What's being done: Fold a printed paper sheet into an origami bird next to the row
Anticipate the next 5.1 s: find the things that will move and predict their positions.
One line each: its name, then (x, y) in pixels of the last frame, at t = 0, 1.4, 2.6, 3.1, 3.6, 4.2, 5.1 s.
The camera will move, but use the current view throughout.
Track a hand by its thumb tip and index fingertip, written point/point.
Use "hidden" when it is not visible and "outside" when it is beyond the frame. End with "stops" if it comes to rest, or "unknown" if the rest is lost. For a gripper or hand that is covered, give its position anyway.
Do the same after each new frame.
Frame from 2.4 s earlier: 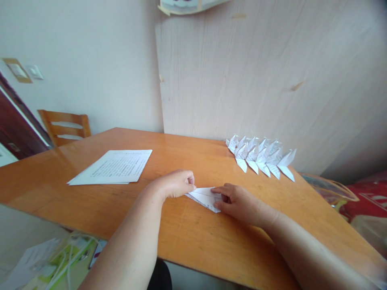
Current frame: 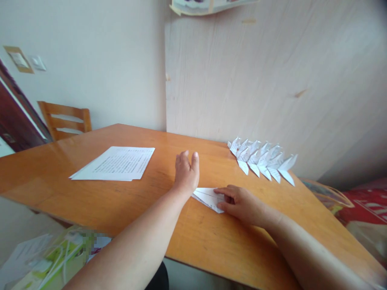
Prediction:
partly folded printed paper: (210, 199) (224, 200) (218, 200) stops
left hand: (196, 155)/(190, 153) (211, 196)/(219, 195) (213, 208)/(218, 203) (214, 206)/(217, 204) (216, 209)/(217, 203) (217, 205)/(216, 205) (213, 198)/(209, 203)
right hand: (222, 205)/(214, 194) (236, 189)/(233, 188) (228, 210)/(224, 207) (227, 210)/(222, 207) (229, 209)/(223, 208) (226, 207)/(221, 208) (229, 202)/(225, 205)

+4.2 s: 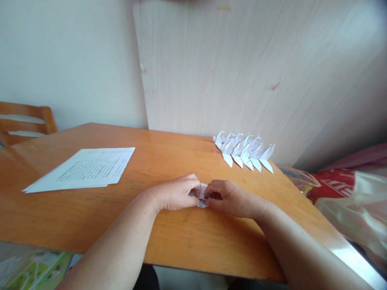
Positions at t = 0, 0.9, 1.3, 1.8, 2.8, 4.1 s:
left hand: (201, 202)/(200, 202) (198, 195)/(194, 201) (196, 195)/(194, 198) (196, 194)/(197, 196) (198, 197)/(204, 199) (197, 197)/(204, 198)
right hand: (210, 203)/(205, 204) (213, 198)/(210, 200) (212, 197)/(210, 196) (214, 198)/(209, 197) (207, 190)/(211, 180) (216, 187)/(209, 184)

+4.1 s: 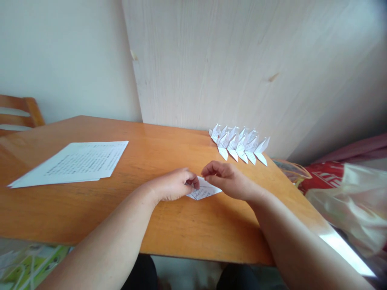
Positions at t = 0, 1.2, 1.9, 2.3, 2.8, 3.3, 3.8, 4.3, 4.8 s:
partly folded printed paper: (202, 188) (190, 189) (190, 190) (190, 189) (190, 190) stops
left hand: (191, 190)/(198, 191) (178, 189)/(184, 182) (176, 191)/(184, 184) (177, 191)/(183, 183) (177, 192)/(183, 183) (177, 192)/(184, 183) (177, 191)/(184, 183) (175, 192)/(183, 184) (180, 189)/(183, 185)
right hand: (209, 179)/(203, 177) (199, 192)/(197, 194) (193, 194)/(196, 192) (192, 194)/(196, 193) (189, 194)/(196, 193) (189, 193)/(195, 193) (195, 193)/(196, 191) (191, 192)/(195, 191) (189, 190)/(195, 189)

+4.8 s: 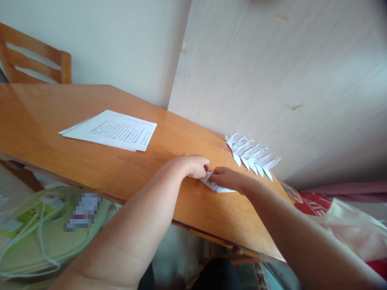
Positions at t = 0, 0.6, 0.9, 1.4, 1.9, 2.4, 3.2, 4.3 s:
partly folded printed paper: (213, 183) (214, 182) (215, 181) (217, 181) (217, 181) (217, 182) (217, 182) (221, 175)
left hand: (205, 179)/(205, 175) (210, 184)/(206, 175) (211, 183)/(206, 175) (211, 183)/(205, 174) (211, 183)/(205, 175) (209, 183)/(204, 175) (209, 181)/(207, 175) (216, 173)/(217, 175)
right hand: (209, 181)/(213, 183) (214, 186)/(218, 184) (218, 187)/(222, 186) (225, 190)/(228, 188) (230, 191)/(230, 188) (234, 193)/(231, 188) (222, 177)/(212, 171) (228, 179)/(228, 177)

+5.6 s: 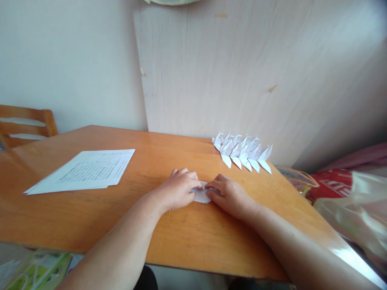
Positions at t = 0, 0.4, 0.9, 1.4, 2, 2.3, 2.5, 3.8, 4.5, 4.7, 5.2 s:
left hand: (194, 192)/(204, 194) (192, 193)/(202, 196) (192, 187)/(203, 190) (189, 189)/(203, 188) (197, 191)/(203, 194) (201, 197)/(205, 195) (202, 200)/(205, 194) (199, 193)/(197, 196) (192, 198)/(196, 200) (194, 197)/(195, 200) (194, 195)/(193, 199)
right hand: (211, 192)/(205, 189) (213, 193)/(203, 191) (212, 196)/(206, 196) (212, 195)/(203, 191) (212, 193)/(203, 192) (214, 201)/(207, 197) (214, 201)/(207, 198) (210, 192)/(210, 195) (212, 197)/(210, 198) (210, 198)/(209, 199) (208, 193)/(210, 195)

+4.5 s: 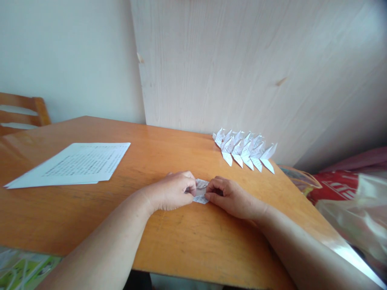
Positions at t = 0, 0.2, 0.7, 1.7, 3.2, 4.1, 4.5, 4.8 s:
left hand: (189, 197)/(193, 199) (191, 197)/(192, 199) (191, 194)/(190, 198) (194, 193)/(189, 196) (184, 194)/(180, 199) (198, 190)/(200, 189) (197, 190)/(202, 190) (198, 189)/(202, 191)
right hand: (210, 197)/(209, 198) (209, 198)/(207, 199) (207, 192)/(208, 195) (207, 193)/(209, 193) (207, 193)/(202, 193) (209, 192)/(201, 188) (219, 181)/(215, 180) (209, 186)/(214, 169)

